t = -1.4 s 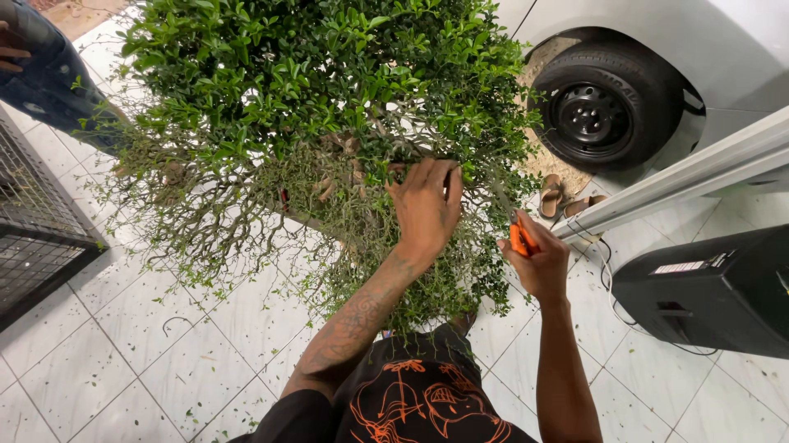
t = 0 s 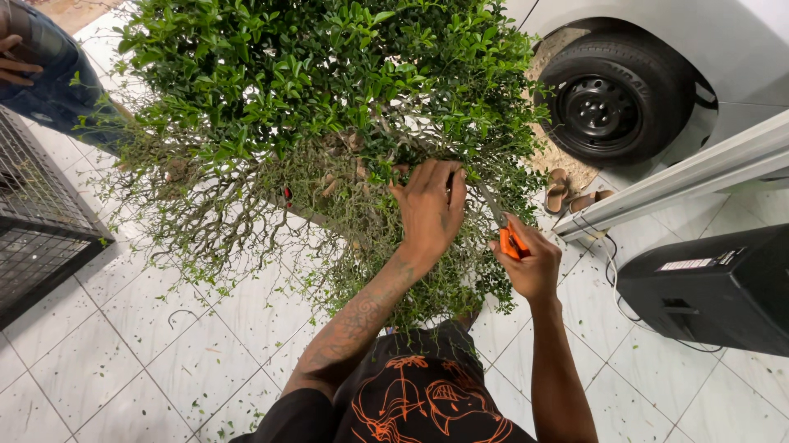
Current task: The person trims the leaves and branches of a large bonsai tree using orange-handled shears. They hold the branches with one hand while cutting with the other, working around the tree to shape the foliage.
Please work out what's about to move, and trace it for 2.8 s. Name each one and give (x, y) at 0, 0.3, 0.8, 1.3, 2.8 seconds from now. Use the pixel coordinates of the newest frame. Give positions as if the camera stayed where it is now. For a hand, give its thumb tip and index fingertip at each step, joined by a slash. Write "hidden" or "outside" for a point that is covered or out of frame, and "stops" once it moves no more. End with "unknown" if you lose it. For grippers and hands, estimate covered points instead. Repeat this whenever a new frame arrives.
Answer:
orange-handled shears: (507, 231) (505, 229) (507, 229) (520, 215) (501, 223)
right hand: (491, 243)/(508, 216) (489, 240)/(506, 213) (490, 238)/(509, 209) (524, 223)/(525, 198) (486, 245)/(502, 212)

